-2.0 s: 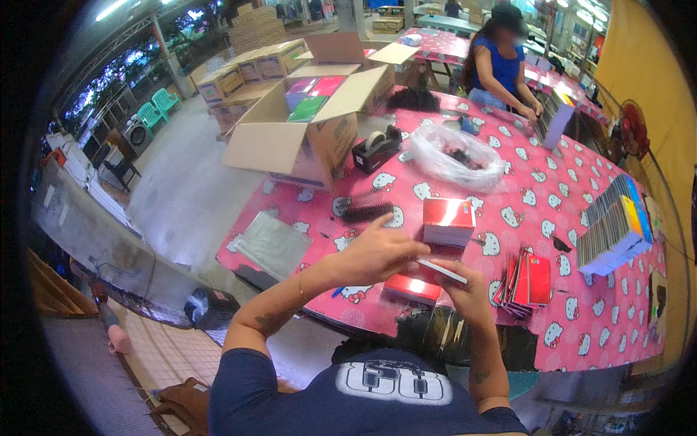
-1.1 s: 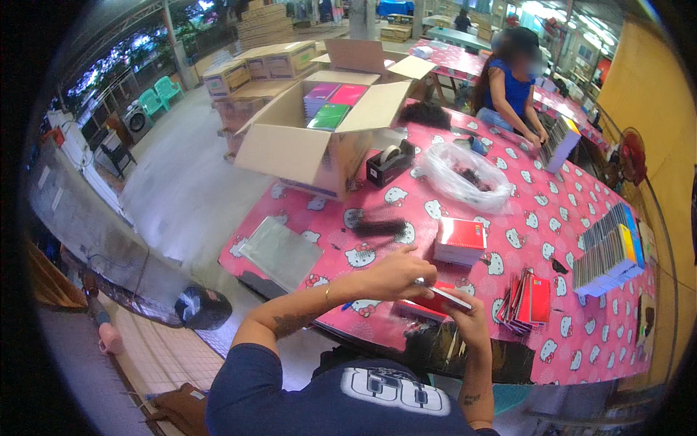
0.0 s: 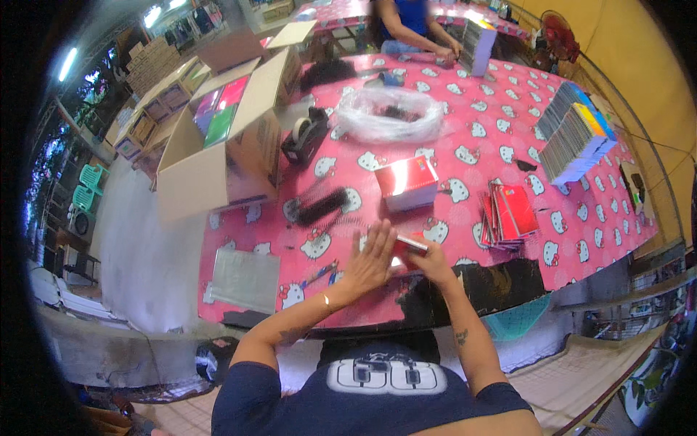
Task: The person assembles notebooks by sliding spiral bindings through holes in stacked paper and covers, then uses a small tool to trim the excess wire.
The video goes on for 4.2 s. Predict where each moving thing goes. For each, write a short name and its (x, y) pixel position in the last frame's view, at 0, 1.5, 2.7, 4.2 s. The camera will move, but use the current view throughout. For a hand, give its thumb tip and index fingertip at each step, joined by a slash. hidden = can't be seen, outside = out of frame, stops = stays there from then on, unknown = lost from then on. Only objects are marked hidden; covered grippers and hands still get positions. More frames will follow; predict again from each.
red notebook: (405, 250) (394, 238) (392, 257) (508, 210)
blue-handled wire cutters: (321, 275) (321, 275) (364, 276) (316, 292)
left hand: (402, 270)/(394, 238) (390, 270)/(386, 245) (359, 262)/(374, 265) (408, 262)/(409, 245)
right hand: (407, 254)/(401, 239) (391, 279)/(394, 240) (394, 246)/(394, 236) (518, 212)/(515, 206)

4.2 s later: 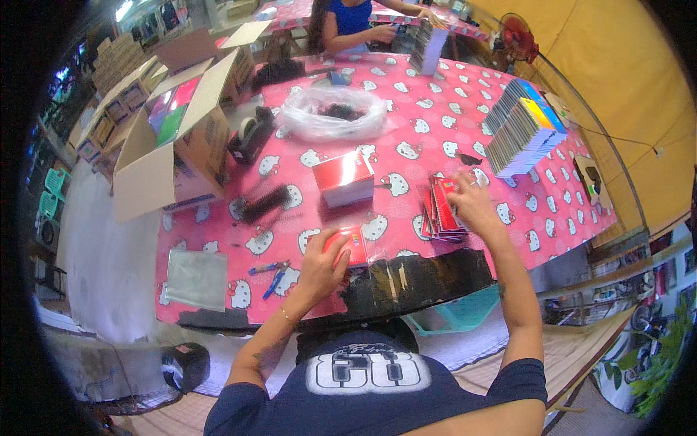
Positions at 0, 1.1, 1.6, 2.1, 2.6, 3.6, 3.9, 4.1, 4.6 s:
red notebook: (346, 246) (339, 246) (340, 248) (339, 248) (340, 247) (338, 242) (338, 243) (338, 240) (329, 244)
black spiral coil: hidden (276, 214) (292, 237) (294, 241) (296, 242) (308, 228) (322, 229) (334, 225) (331, 228)
left hand: (346, 255)/(346, 238) (286, 220)/(282, 212) (288, 236)/(287, 228) (295, 249)/(295, 240) (295, 249)/(293, 243) (320, 237)/(315, 217) (336, 252)/(309, 213) (342, 265)/(317, 222) (337, 267)/(319, 224)
right hand: (458, 204)/(455, 198) (350, 248)/(351, 237) (352, 249)/(348, 240) (351, 249)/(346, 239) (351, 248)/(347, 239) (349, 244)/(345, 234) (346, 243)/(344, 234) (346, 244)/(344, 232) (335, 252)/(331, 237)

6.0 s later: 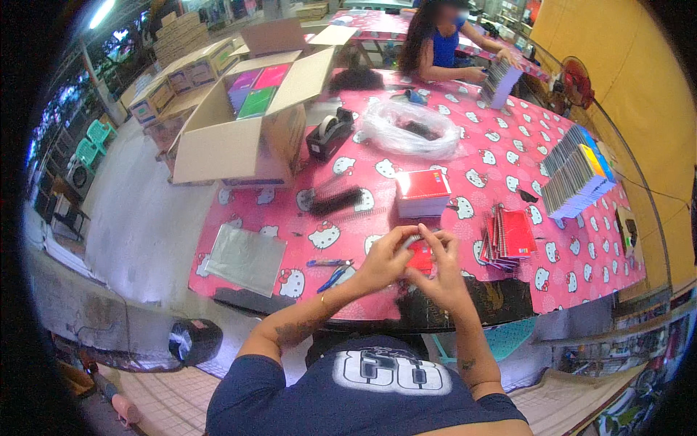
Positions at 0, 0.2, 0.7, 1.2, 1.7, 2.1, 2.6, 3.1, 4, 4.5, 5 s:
red notebook: (414, 241) (407, 246) (405, 249) (407, 250) (451, 239) (520, 232) (510, 233) (522, 256) hidden hidden hidden
stack of red spiral notebooks: (506, 238) (506, 238) (506, 238) (506, 238) (506, 238) (506, 238) (498, 240) (508, 260) (518, 305) (533, 315) (524, 299)
blue-handled wire cutters: (332, 271) (332, 271) (331, 256) (385, 257) (338, 259) stops
left hand: (417, 254)/(419, 226) (402, 249)/(406, 228) (340, 263)/(340, 253) (376, 244)/(386, 252) (342, 264)/(342, 248) (459, 252)/(460, 227) (501, 220)/(499, 229) (513, 240)/(509, 248) (530, 271)/(530, 287) (533, 325)/(551, 296) (524, 339)/(543, 312)
right hand: (409, 267)/(423, 225) (419, 244)/(420, 232) (413, 243)/(416, 236) (412, 242)/(415, 237) (464, 238)/(466, 227) (529, 234)/(536, 227) (509, 220)/(500, 220) (519, 259)/(522, 247) (487, 318)/(540, 323) (488, 314)/(535, 321) (490, 315)/(529, 318)

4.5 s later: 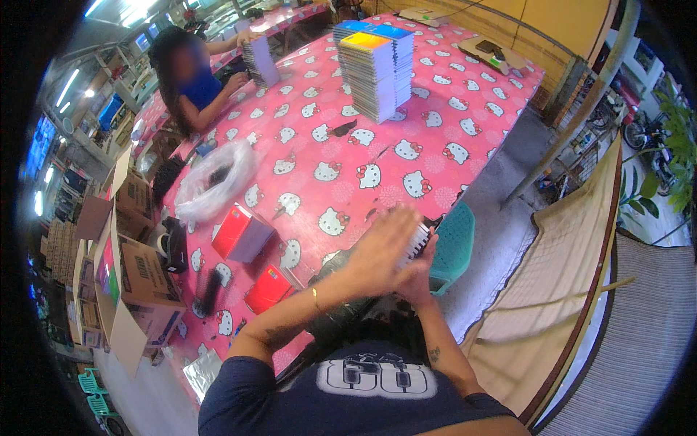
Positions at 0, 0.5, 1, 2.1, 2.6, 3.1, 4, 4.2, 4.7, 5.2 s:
red notebook: (267, 290) (267, 290) (267, 290) (267, 290) (267, 290) (267, 290) (272, 291) (282, 285) stops
stack of red spiral notebooks: (414, 242) (394, 234) (397, 241) (358, 196) (361, 191) (363, 189) (345, 199) stops
black spiral coil: hidden hidden hidden hidden hidden hidden hidden hidden (211, 287) (239, 307)
left hand: (415, 258)/(410, 212) (426, 272)/(423, 229) (388, 200)/(407, 214) (340, 195)/(348, 196) (348, 185)/(352, 185) (337, 207)/(322, 205) (273, 315)/(267, 299) (244, 290)/(240, 280) (223, 283)/(214, 277) (244, 312)/(242, 307)
right hand: (381, 271)/(434, 235) (385, 268)/(430, 234) (379, 276)/(434, 235) (347, 177)/(348, 186) (348, 169)/(347, 183) (352, 169)/(356, 165) (288, 302)/(269, 277) (283, 288)/(274, 274) stops

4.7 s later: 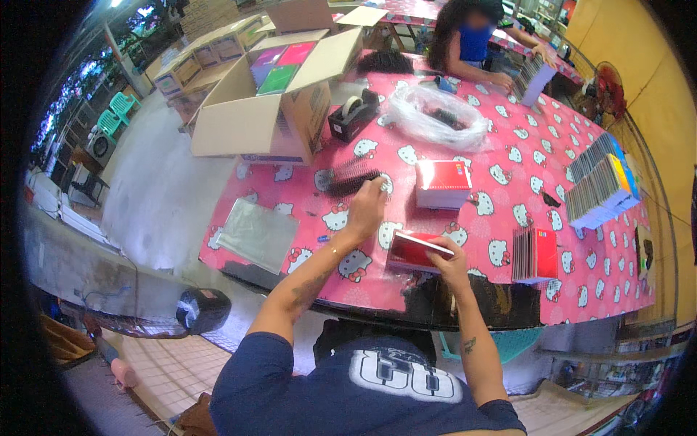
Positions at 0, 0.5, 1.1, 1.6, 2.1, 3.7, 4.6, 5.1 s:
black spiral coil: (372, 185) (384, 229) (386, 223) (391, 227) (391, 223) (399, 227) (400, 229) (407, 218)
left hand: (387, 196)/(385, 183) (386, 237)/(385, 231) (385, 224)/(380, 228) (395, 235)/(399, 220) (391, 221)/(398, 223) (402, 236)/(404, 224) (402, 236)/(405, 224) (413, 254)/(410, 218)

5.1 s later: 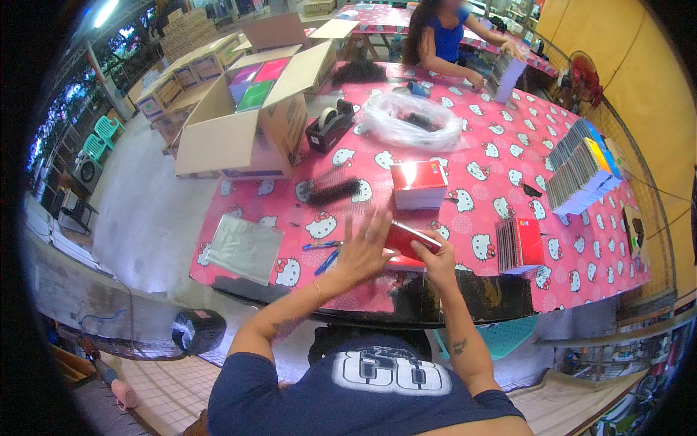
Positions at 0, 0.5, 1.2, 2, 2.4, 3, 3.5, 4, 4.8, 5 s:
red notebook: (412, 241) (405, 246) (406, 245) (410, 245) (402, 245) (410, 242) (412, 233) (396, 245) stops
blue-handled wire cutters: (325, 254) (325, 254) (325, 254) (325, 254) (325, 254) (325, 254) (325, 254) (324, 249) (353, 238) (332, 243)
black spiral coil: (388, 220) (391, 230) (395, 231) (403, 234) (396, 232) (413, 237) (410, 229) (396, 230) stops
left hand: (397, 254)/(391, 220) (390, 237)/(393, 223) (391, 234)/(394, 229) (405, 253)/(400, 214) (406, 285)/(407, 248) (423, 265)/(420, 226) (403, 247)/(407, 227) (330, 259)/(331, 241) (366, 250)/(368, 237) (340, 251)/(337, 236)
right hand: (414, 246)/(414, 236) (407, 247)/(407, 235) (407, 247)/(407, 236) (407, 248)/(406, 238) (409, 245)/(406, 233) (407, 247)/(405, 232) (404, 260)/(411, 230) (402, 238)/(401, 228) stops

